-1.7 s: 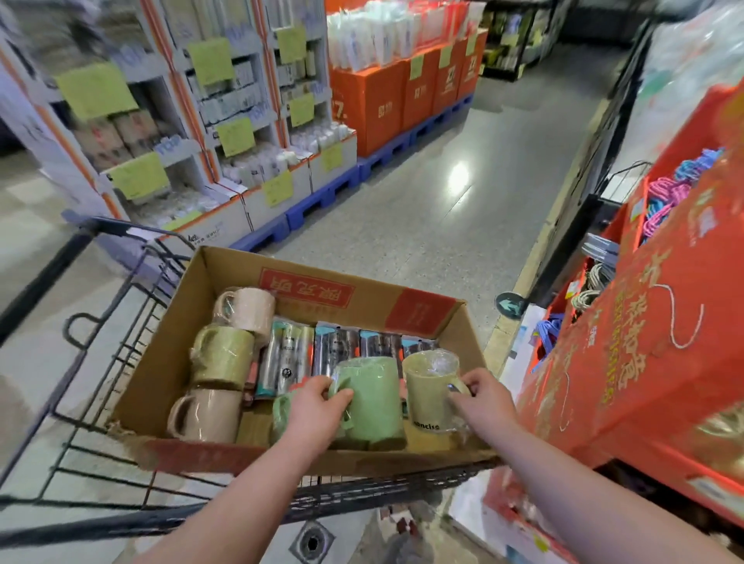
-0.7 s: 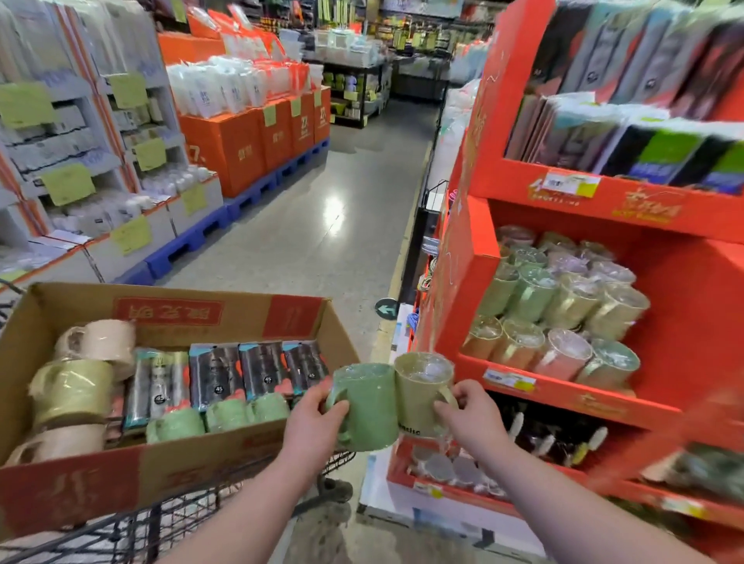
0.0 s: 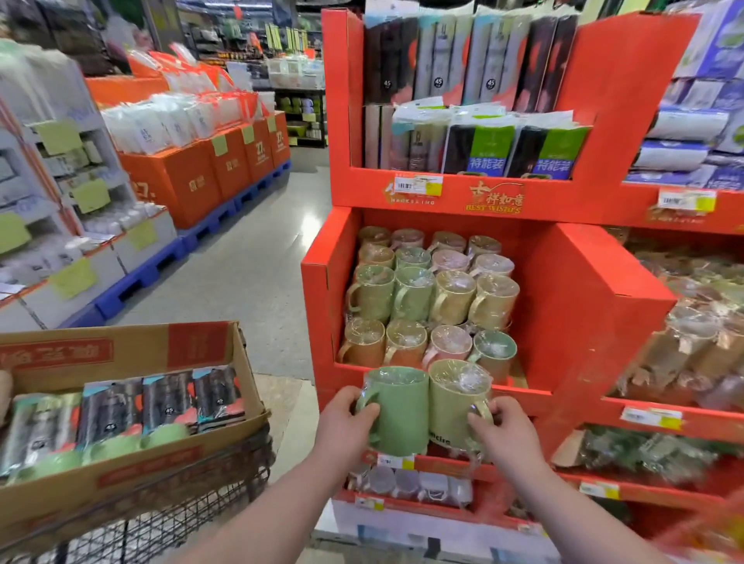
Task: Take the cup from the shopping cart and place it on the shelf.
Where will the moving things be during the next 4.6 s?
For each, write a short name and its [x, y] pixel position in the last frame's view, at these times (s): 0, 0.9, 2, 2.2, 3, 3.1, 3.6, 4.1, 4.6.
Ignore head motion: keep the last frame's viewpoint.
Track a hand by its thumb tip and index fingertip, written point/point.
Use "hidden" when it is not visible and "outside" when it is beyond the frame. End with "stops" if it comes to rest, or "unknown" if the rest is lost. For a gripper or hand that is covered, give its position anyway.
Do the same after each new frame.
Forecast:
green mug: [396, 409] [399, 332] [390, 312] [385, 311] stops
pale yellow mug: [459, 404] [483, 355] [433, 315] [429, 309] [425, 317] [424, 317] [415, 309] [415, 310] [423, 312]
left hand: [370, 403]/[374, 405] [372, 335]/[379, 331] [379, 321]/[371, 289] [395, 321]/[374, 289] [385, 319]/[373, 297] [383, 317]/[373, 296] [379, 314]/[372, 299] [380, 314]/[371, 297] [386, 315]/[379, 291]
right hand: [473, 415]/[483, 417] [499, 367]/[505, 370] [441, 333]/[452, 331] [417, 336]/[435, 329] [438, 329]/[430, 315] [435, 328]/[431, 314] [413, 320]/[422, 312] [411, 327]/[420, 314] [420, 319]/[419, 295]

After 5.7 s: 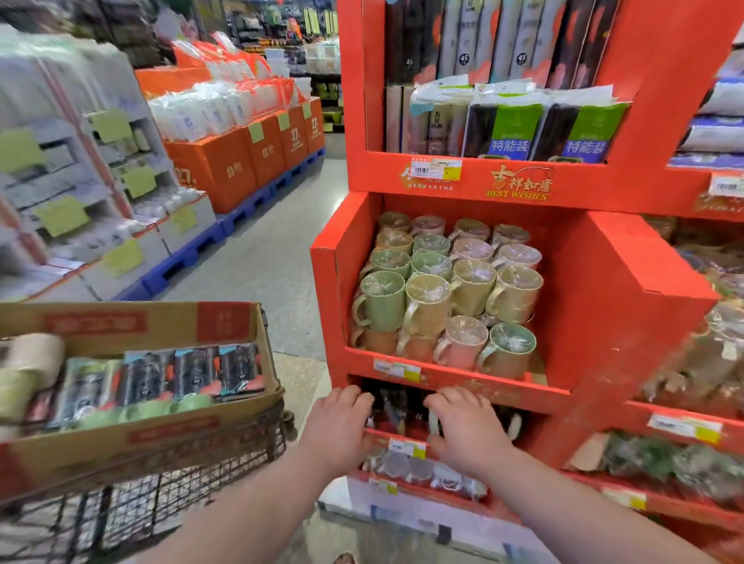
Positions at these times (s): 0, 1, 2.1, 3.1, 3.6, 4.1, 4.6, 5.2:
green mug: [148, 410] [148, 410] [148, 410] [148, 410] [141, 430] [148, 433] [140, 420] [107, 393]
green mug with lettering: [193, 404] [193, 404] [193, 404] [193, 404] [182, 421] [196, 426] [192, 408] [160, 382]
left hand: [371, 428]/[369, 395] [123, 486]/[128, 445] [54, 425]/[54, 403] [125, 422]/[109, 417] [133, 423]/[118, 433] [127, 429]/[126, 429] [121, 421]/[122, 423] [85, 396]/[86, 392]
right hand: [430, 430]/[422, 395] [181, 467]/[183, 435] [148, 406]/[150, 390] [141, 426]/[169, 421] [173, 426]/[188, 421] [199, 416]/[208, 417] [202, 397]/[208, 398] [174, 371]/[170, 373]

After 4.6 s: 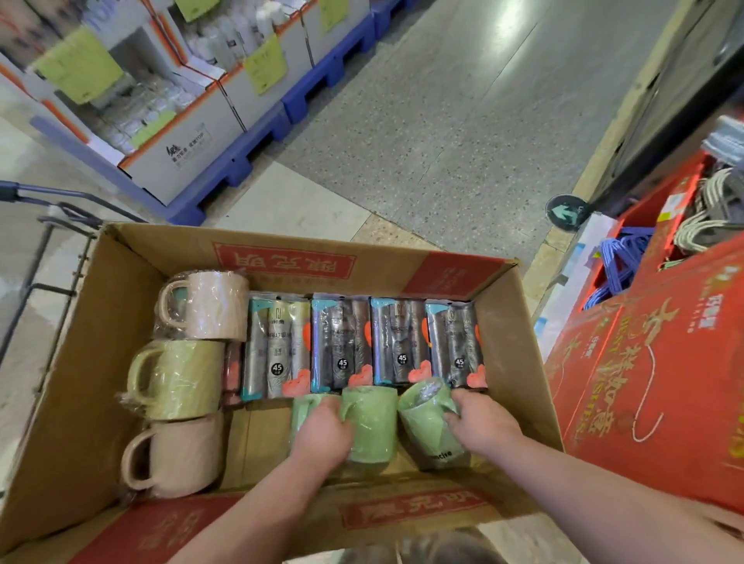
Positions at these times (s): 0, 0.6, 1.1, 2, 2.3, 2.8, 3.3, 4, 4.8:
green mug: [369, 423] [350, 445] [407, 528] outside hidden hidden hidden hidden hidden
green mug with lettering: [430, 419] [436, 445] [510, 536] outside outside outside outside outside outside
left hand: [346, 416]/[345, 414] [324, 433]/[323, 424] [373, 488]/[373, 466] outside outside outside outside outside outside
right hand: [445, 408]/[451, 408] [463, 448]/[468, 471] outside/[559, 549] outside unknown

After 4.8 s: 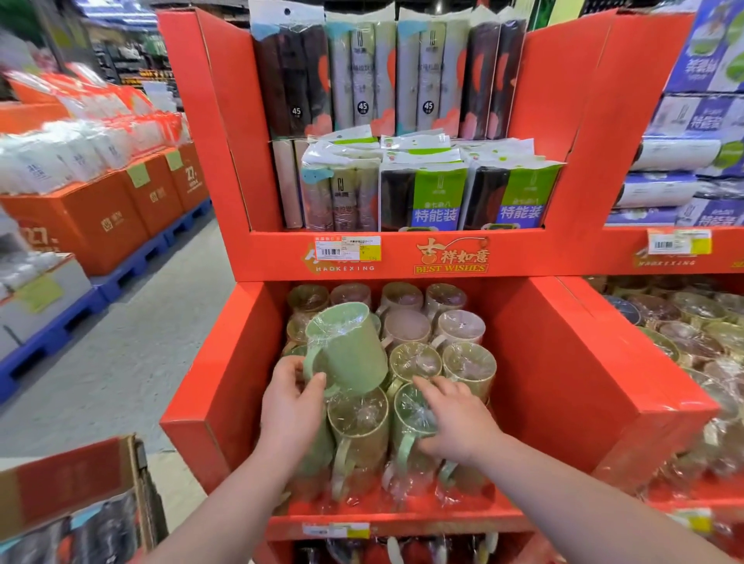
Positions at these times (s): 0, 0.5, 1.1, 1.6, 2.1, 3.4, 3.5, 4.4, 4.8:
green mug: [346, 348] [361, 357] [453, 388] [479, 423] [469, 421] [495, 416] [495, 416] [495, 416] hidden
left hand: [319, 371]/[314, 363] [332, 375]/[331, 369] [423, 387]/[423, 378] [439, 433]/[423, 370] [436, 431]/[413, 374] [367, 484]/[369, 436] [355, 503]/[357, 452] outside outside
right hand: [419, 439]/[413, 370] [396, 440]/[420, 366] [441, 392]/[464, 315] [485, 436]/[474, 361] [482, 434]/[466, 364] [415, 496]/[414, 449] [408, 511]/[406, 464] outside outside

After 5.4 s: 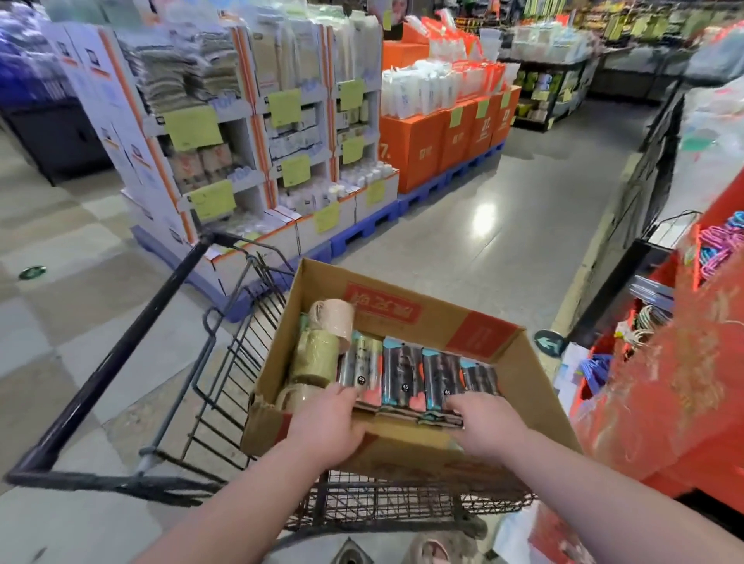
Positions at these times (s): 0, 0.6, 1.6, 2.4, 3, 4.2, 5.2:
green mug: [480, 447] [480, 447] [440, 423] [359, 340] [260, 304] [281, 328] [471, 405]
pale yellow mug: [315, 356] [315, 356] [315, 356] [315, 356] [317, 364] [356, 361] [546, 423]
left hand: [370, 413]/[364, 377] [393, 404]/[385, 374] [402, 409]/[389, 392] [327, 334]/[335, 332] [221, 315]/[230, 310] [244, 330]/[250, 330] [440, 395]/[442, 396]
right hand: [450, 428]/[444, 403] [487, 430]/[477, 412] [443, 426]/[443, 400] [372, 329]/[351, 321] [315, 349]/[334, 339] [373, 353]/[371, 345] [574, 448]/[575, 437]

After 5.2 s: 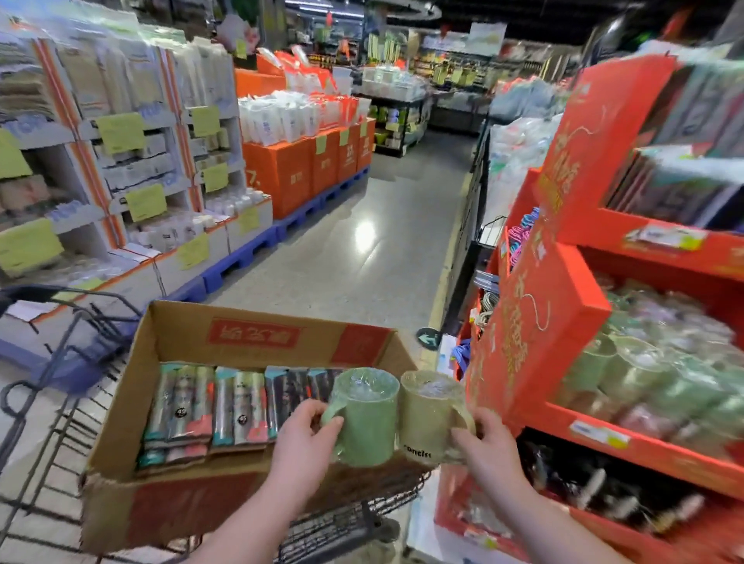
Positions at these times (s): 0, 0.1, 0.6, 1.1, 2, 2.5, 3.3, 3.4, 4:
green mug: [364, 416] [412, 431] [668, 513] [736, 453] [690, 331] [646, 289] [621, 284] [621, 285] [606, 289]
pale yellow mug: [431, 416] [482, 434] outside outside [737, 330] [700, 303] [675, 295] [668, 298] [654, 300]
left hand: [334, 413]/[336, 414] [383, 427]/[384, 429] [627, 502]/[636, 513] [697, 444]/[707, 449] [668, 337]/[670, 337] [631, 296]/[633, 296] [620, 291]/[600, 275] [625, 293]/[600, 277] [600, 288]/[585, 284]
right hand: [454, 434]/[453, 424] [504, 452]/[506, 444] outside outside outside [710, 315]/[717, 319] [676, 311]/[672, 310] [683, 313]/[688, 309] [656, 305]/[670, 297]

